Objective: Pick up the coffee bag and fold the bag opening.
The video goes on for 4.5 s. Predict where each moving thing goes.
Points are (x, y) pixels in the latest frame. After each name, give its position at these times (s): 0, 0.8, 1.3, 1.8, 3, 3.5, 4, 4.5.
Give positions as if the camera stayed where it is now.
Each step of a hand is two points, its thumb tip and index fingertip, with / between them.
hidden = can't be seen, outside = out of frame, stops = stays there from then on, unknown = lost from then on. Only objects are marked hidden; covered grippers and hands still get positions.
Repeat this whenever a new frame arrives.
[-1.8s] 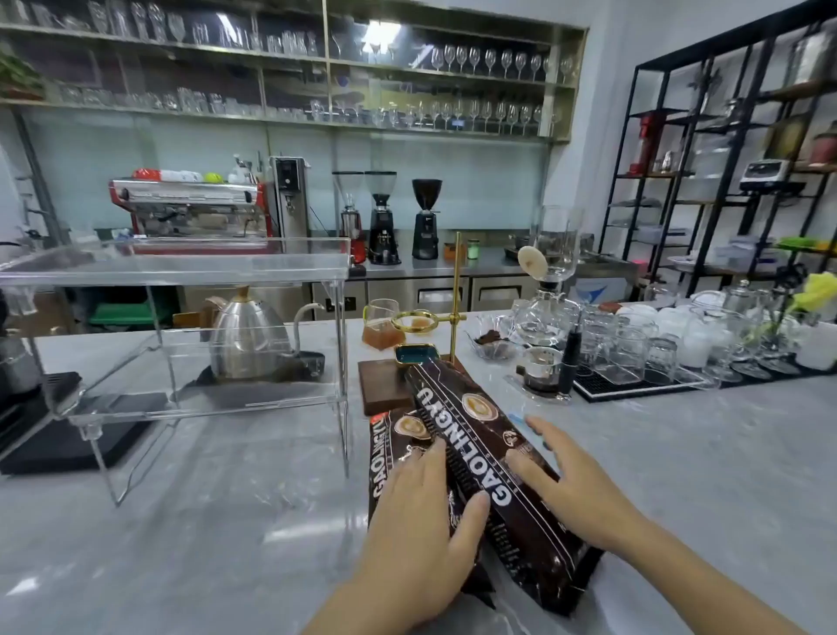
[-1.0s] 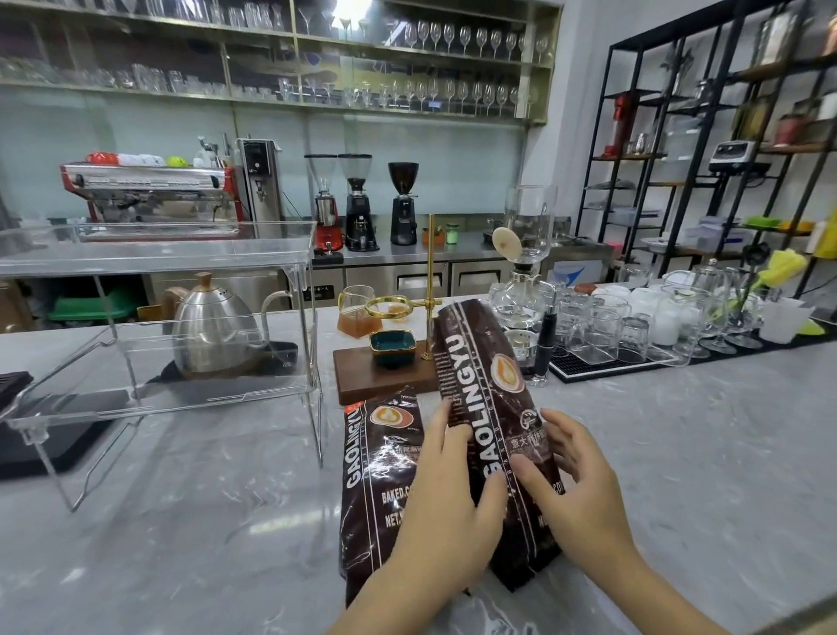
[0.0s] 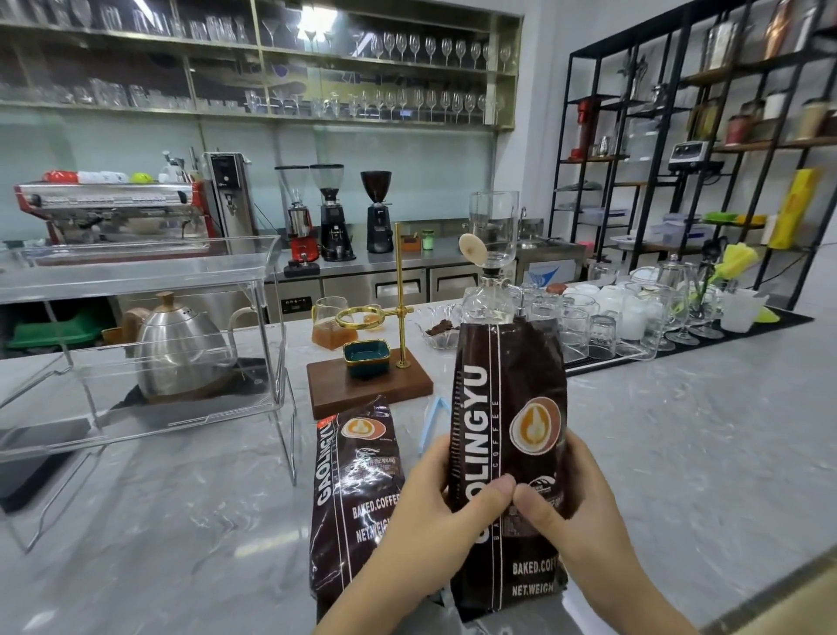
dark brown Gaolingyu coffee bag: (510, 465) (492, 442) (483, 448) (485, 447) (482, 448) (494, 474) (499, 470) (502, 477)
left hand: (511, 483)/(500, 442) (498, 460)/(487, 428) (481, 458)/(473, 433) (480, 455)/(478, 435) (479, 449)/(477, 433) (479, 426)/(481, 405) (477, 416)/(481, 406) (498, 409)/(490, 392)
right hand: (507, 496)/(528, 421) (517, 444)/(537, 403) (518, 434)/(530, 448) (520, 437)/(538, 432) (494, 440)/(486, 424) (517, 436)/(507, 413) (528, 425)/(514, 396) (532, 407)/(533, 381)

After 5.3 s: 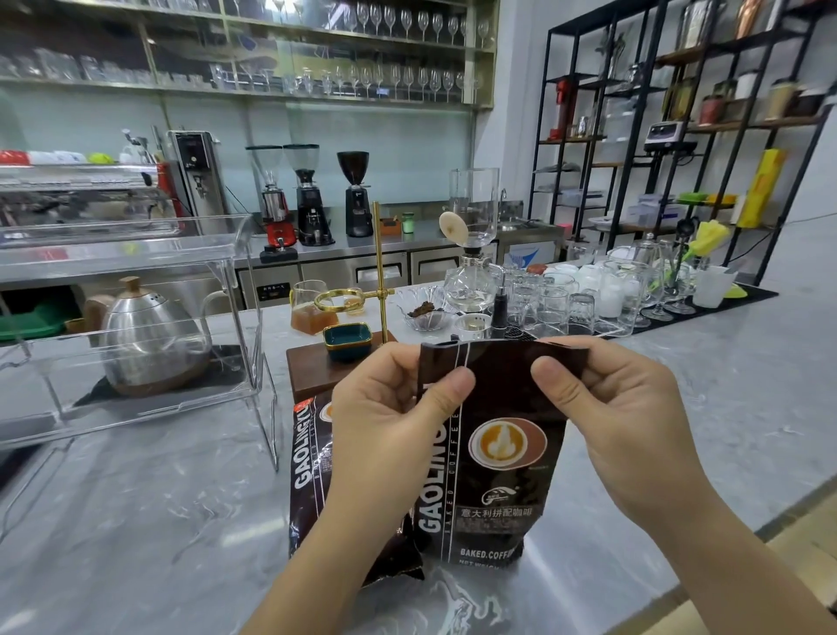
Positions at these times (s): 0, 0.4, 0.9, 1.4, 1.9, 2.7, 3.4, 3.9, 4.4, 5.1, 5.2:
dark brown Gaolingyu coffee bag: (489, 454) (487, 446) (482, 443) (480, 448) (481, 478) (482, 490) (480, 491) (478, 486) (483, 486) (491, 510) (491, 510)
left hand: (465, 375)/(461, 369) (450, 381)/(450, 360) (439, 385)/(451, 381) (421, 396)/(449, 386) (410, 409)/(450, 406) (461, 439)/(446, 407) (472, 421)/(474, 419) (433, 404)/(460, 411) (451, 402)/(469, 413) (502, 439)/(485, 432) (502, 443)/(485, 433)
right hand: (545, 364)/(526, 346) (542, 375)/(522, 348) (523, 389)/(505, 375) (521, 396)/(500, 379) (534, 410)/(508, 407) (505, 438)/(495, 405) (483, 424)/(490, 425) (512, 394)/(493, 418) (515, 401)/(495, 413) (498, 413)/(499, 418) (500, 420)/(500, 419)

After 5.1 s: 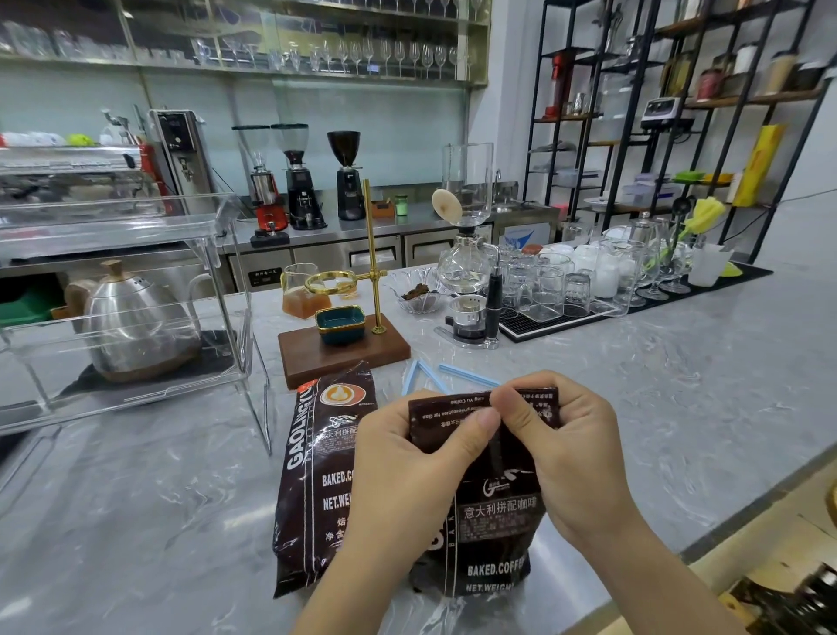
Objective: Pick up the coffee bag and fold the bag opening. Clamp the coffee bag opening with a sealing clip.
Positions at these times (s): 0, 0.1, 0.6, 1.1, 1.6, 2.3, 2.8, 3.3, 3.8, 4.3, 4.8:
dark brown Gaolingyu coffee bag: (487, 490) (486, 490) (486, 497) (486, 500) (494, 516) (488, 502) (483, 507) (478, 508) (480, 516) stops
light blue sealing clip: (472, 376) (472, 376) (472, 376) (472, 376) (472, 376) (466, 399) (468, 403) (447, 383) (475, 430) (455, 458) (460, 454)
left hand: (497, 418)/(479, 412) (497, 422)/(480, 413) (484, 417)/(476, 421) (500, 447)/(491, 436) (499, 475)/(500, 454) (489, 457)/(486, 446) (484, 458)/(487, 440) (480, 462)/(481, 461) (481, 468)/(479, 454) (480, 473)/(479, 440) (483, 472)/(486, 443)
right hand: (493, 391)/(493, 397) (495, 399)/(495, 398) (488, 408)/(496, 415) (493, 415)/(502, 422) (543, 382)/(530, 382) (488, 416)/(488, 411) (505, 414)/(504, 408) (583, 388)/(562, 375) (567, 446)/(542, 424) (537, 459)/(517, 427) (554, 447)/(522, 405)

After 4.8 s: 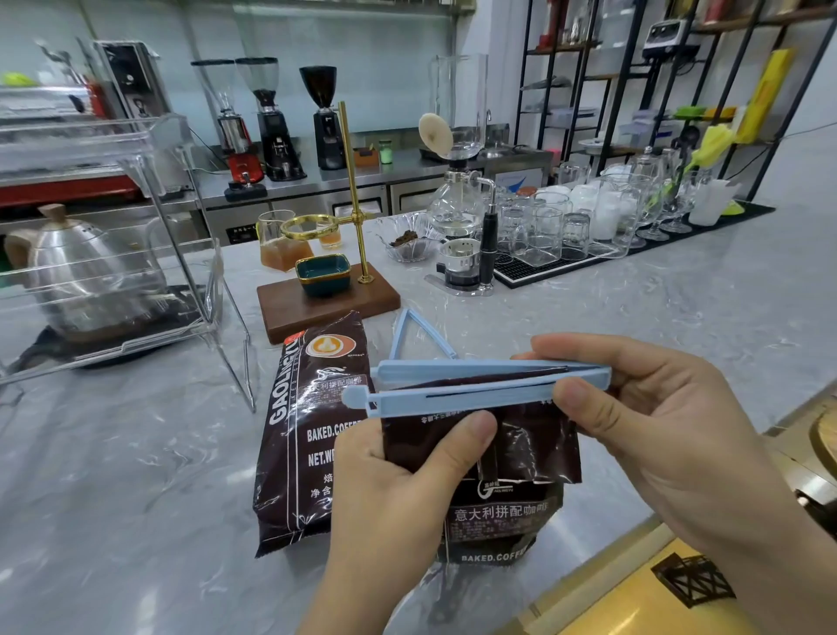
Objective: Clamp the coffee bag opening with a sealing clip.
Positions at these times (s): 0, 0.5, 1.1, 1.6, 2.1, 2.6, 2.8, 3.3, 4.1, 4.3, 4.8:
dark brown Gaolingyu coffee bag: (487, 471) (489, 472) (486, 477) (489, 475) (476, 478) (473, 487) (474, 492) stops
light blue sealing clip: hidden (470, 395) hidden hidden hidden (347, 439) (376, 442) (398, 449) (363, 451) (358, 454) (379, 451)
left hand: (487, 419)/(491, 386) (493, 417)/(488, 386) (497, 427)/(489, 380) (490, 428)/(485, 390) (376, 415)/(411, 395) (406, 437)/(409, 390) (404, 442)/(407, 405) (404, 437)/(405, 432) (399, 433)/(406, 416) (402, 436)/(413, 413) (394, 434)/(405, 415)
right hand: (578, 385)/(533, 342) (552, 394)/(516, 352) (544, 411)/(514, 361) (538, 413)/(509, 368) (568, 386)/(540, 359) (569, 425)/(539, 380) (575, 442)/(543, 392) (580, 455)/(543, 402) (584, 435)/(548, 387) (582, 436)/(546, 388) (580, 447)/(545, 392)

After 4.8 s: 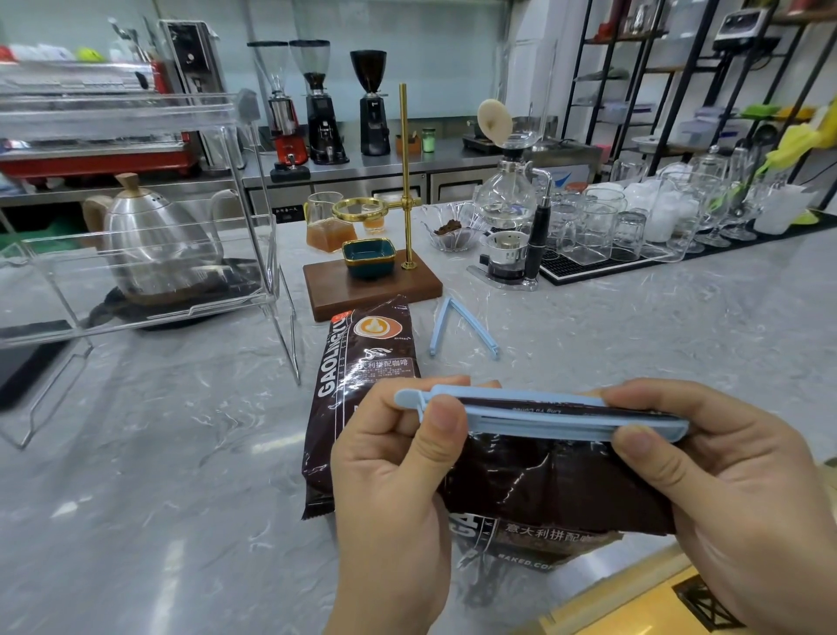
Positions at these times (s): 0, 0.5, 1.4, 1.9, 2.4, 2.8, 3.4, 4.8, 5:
left hand: (474, 413)/(468, 398) (480, 421)/(474, 402) (476, 436)/(468, 410) (480, 391)/(482, 407) (488, 414)/(488, 402) (485, 421)/(468, 403) (496, 421)/(470, 387) (486, 416)/(472, 389) (477, 426)/(477, 394)
right hand: (665, 445)/(615, 388) (675, 457)/(618, 393) (650, 458)/(609, 402) (647, 439)/(596, 393) (639, 459)/(595, 418) (641, 449)/(602, 415) (641, 431)/(599, 395) (647, 426)/(615, 389) (641, 421)/(611, 387)

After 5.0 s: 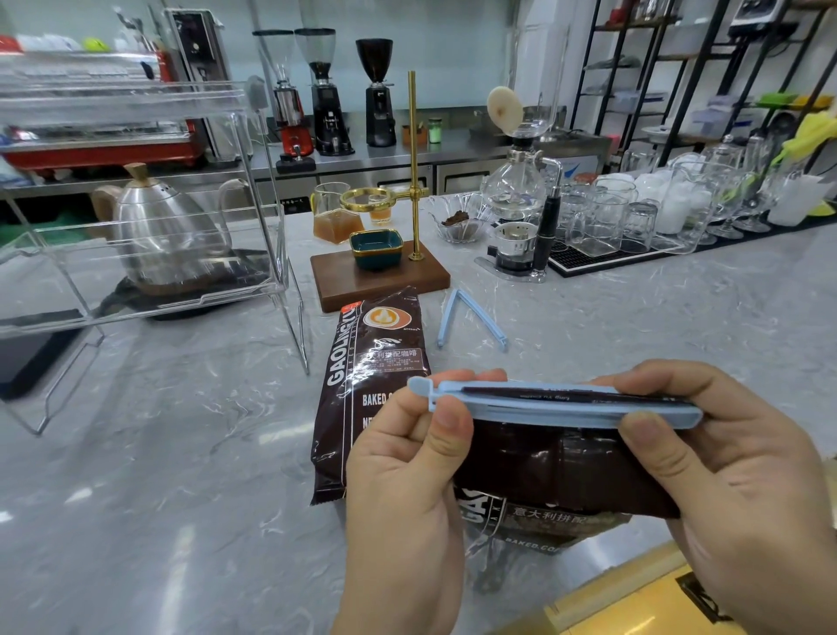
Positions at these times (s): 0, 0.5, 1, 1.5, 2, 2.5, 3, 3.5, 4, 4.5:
dark brown Gaolingyu coffee bag: (556, 471) (549, 464) (559, 440) (550, 413) (552, 420) (493, 435) (241, 470) (44, 412) outside outside
light blue sealing clip: (556, 405) (554, 396) (563, 356) (540, 307) (536, 296) (443, 255) (136, 257) outside outside outside
left hand: (493, 413)/(490, 382) (466, 384)/(483, 365) (554, 419)/(540, 381) (592, 439)/(534, 393) (577, 412)/(533, 404) (456, 380)/(454, 372) (200, 447)/(185, 396) outside outside (2, 253)/outside
right hand: (658, 410)/(625, 376) (646, 402)/(606, 374) (617, 407)/(598, 338) (595, 378)/(564, 369) (568, 440)/(562, 392) (500, 446)/(499, 406) (253, 421)/(272, 378) (87, 321)/(99, 347) outside (25, 302)/outside

